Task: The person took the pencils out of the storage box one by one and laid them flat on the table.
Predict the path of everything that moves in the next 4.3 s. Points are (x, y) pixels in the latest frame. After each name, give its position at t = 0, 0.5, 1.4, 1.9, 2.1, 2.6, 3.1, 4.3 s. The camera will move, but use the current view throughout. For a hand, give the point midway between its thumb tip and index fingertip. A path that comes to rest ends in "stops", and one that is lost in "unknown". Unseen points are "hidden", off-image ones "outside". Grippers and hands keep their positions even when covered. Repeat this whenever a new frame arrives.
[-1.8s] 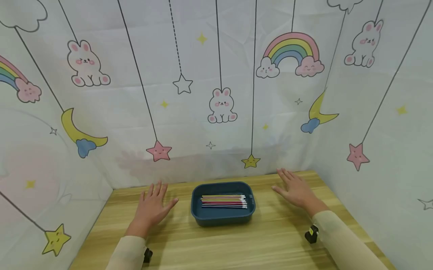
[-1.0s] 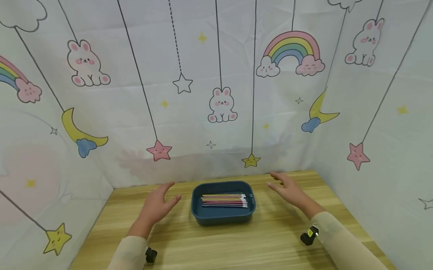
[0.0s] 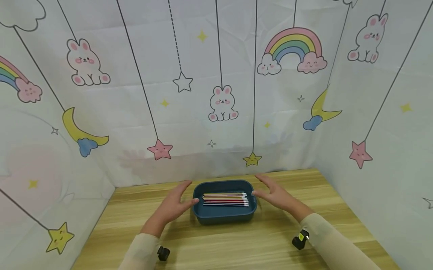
left hand: (192, 189) (198, 191) (204, 195) stops
right hand: (250, 181) (245, 185) (242, 187) (241, 186) (238, 186) (228, 190) (221, 195) (217, 204)

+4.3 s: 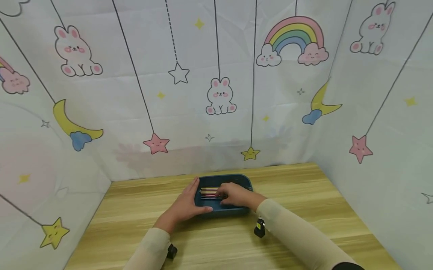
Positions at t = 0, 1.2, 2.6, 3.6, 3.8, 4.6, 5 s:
dark blue pencil with white eraser: (223, 199) (224, 201) (232, 184) (259, 173) (262, 171) (269, 171) (272, 173)
right hand: (214, 199) (214, 200) (224, 184) (249, 171) (253, 170) (260, 169) (263, 172)

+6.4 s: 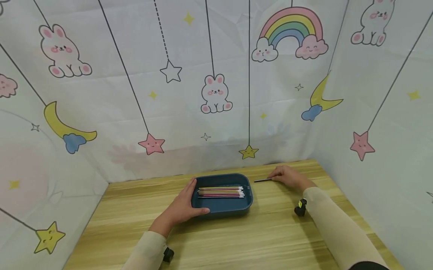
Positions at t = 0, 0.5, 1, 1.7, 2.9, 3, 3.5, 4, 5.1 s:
right hand: (265, 177) (265, 177) (264, 176) (251, 170) (212, 188) (211, 189) (209, 195) (208, 198) (210, 201)

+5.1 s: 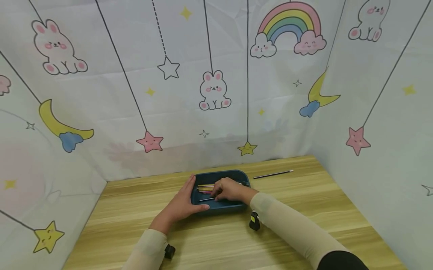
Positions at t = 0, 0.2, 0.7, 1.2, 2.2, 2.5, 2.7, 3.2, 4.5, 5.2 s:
dark blue pencil with white eraser: (219, 198) (220, 197) (220, 197) (223, 190) (245, 174) (257, 171) (262, 169) (273, 168) (276, 178) (275, 178)
right hand: (210, 198) (210, 198) (210, 196) (210, 190) (235, 175) (246, 172) (252, 170) (262, 168) (265, 178) (263, 177)

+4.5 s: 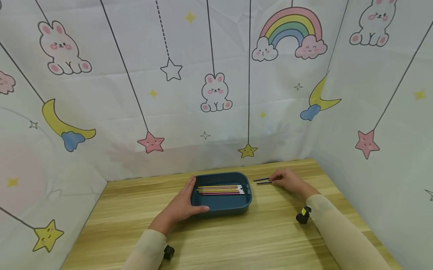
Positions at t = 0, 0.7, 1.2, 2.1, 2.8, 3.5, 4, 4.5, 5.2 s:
right hand: (266, 180) (263, 180) (264, 180) (251, 173) (223, 183) (214, 190) (212, 192) (212, 194) (213, 197)

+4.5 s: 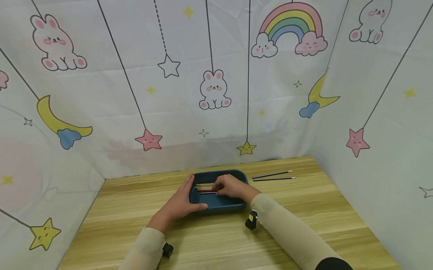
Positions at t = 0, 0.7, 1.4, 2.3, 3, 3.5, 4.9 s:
red pencil with white eraser: (221, 193) (221, 194) (221, 191) (225, 183) (239, 179) (255, 174) (276, 179)
right hand: (211, 192) (211, 194) (210, 191) (212, 183) (229, 178) (245, 174) (266, 178)

